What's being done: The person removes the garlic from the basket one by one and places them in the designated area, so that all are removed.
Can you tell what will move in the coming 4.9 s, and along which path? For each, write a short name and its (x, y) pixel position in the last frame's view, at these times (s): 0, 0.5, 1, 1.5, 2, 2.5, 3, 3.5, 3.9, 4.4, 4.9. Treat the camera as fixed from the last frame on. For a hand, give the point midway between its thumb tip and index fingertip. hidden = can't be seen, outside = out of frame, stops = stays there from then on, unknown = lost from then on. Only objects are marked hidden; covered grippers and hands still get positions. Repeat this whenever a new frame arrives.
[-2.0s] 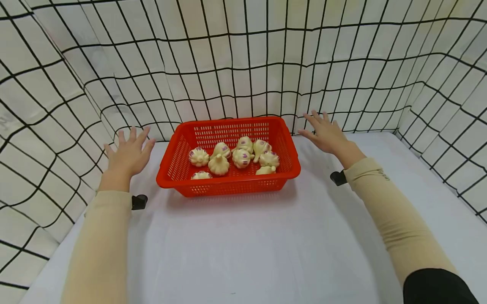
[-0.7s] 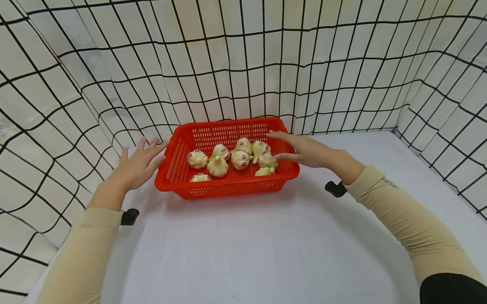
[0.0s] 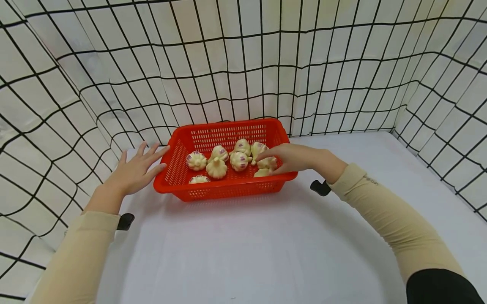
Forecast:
white garlic bulb: (263, 173) (263, 173) (262, 174) (260, 173) (260, 172) (261, 167) (261, 161) (265, 156) (275, 147) (287, 141) (300, 135)
right hand: (254, 169) (253, 174) (251, 175) (249, 177) (249, 176) (251, 169) (250, 164) (254, 158) (265, 148) (277, 140) (290, 133)

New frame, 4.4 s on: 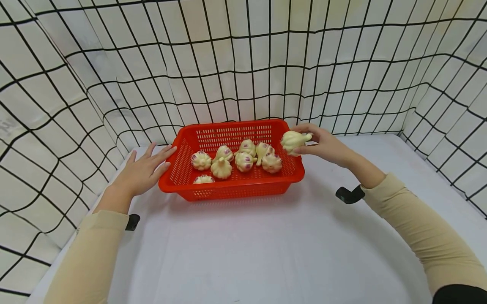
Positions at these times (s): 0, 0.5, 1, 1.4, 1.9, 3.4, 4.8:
white garlic bulb: (294, 142) (307, 137) (321, 134) (331, 136) (343, 140) (358, 146) (356, 147)
right hand: (283, 141) (296, 134) (310, 131) (321, 133) (334, 135) (350, 141) (359, 140)

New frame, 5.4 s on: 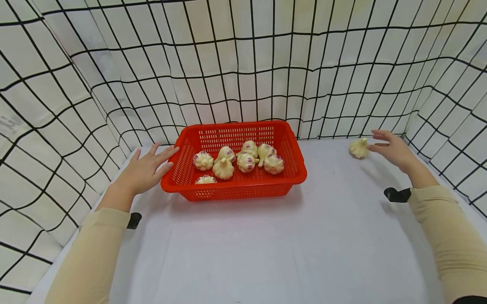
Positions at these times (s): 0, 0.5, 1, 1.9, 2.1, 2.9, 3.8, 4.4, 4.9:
right hand: (359, 138) (346, 134) (323, 135) (277, 146) (269, 151) (259, 162) (258, 167) (257, 171) (254, 171)

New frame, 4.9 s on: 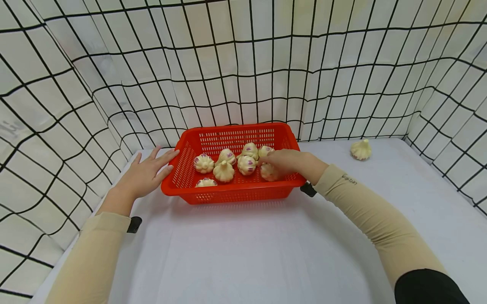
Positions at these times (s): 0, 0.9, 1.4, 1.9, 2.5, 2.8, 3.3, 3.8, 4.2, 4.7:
purple-streaked garlic bulb: (270, 171) (269, 160) (275, 154) (285, 150) (295, 144) (302, 141) (318, 140) (338, 139) (352, 141) (375, 142)
right hand: (254, 173) (258, 162) (263, 157) (271, 152) (278, 147) (288, 136) (305, 137) (324, 136) (338, 138) (360, 139)

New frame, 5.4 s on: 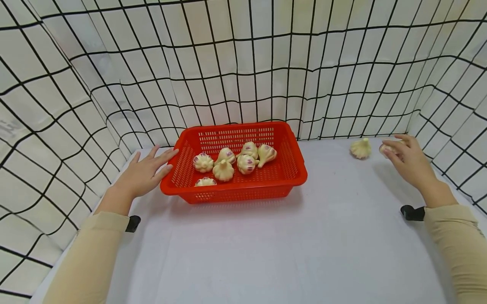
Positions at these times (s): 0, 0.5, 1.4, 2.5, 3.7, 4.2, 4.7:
right hand: (372, 146) (375, 142) (385, 138) (372, 143) (371, 144) (374, 145) (378, 144)

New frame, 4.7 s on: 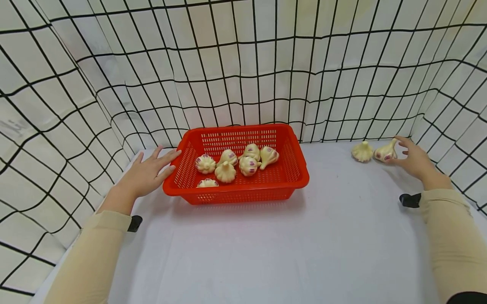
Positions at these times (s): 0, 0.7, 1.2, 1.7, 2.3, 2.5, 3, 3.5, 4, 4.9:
right hand: (381, 147) (370, 134) (347, 132) (321, 133) (290, 137) (281, 141) (264, 149) (256, 154) (253, 157) (258, 159)

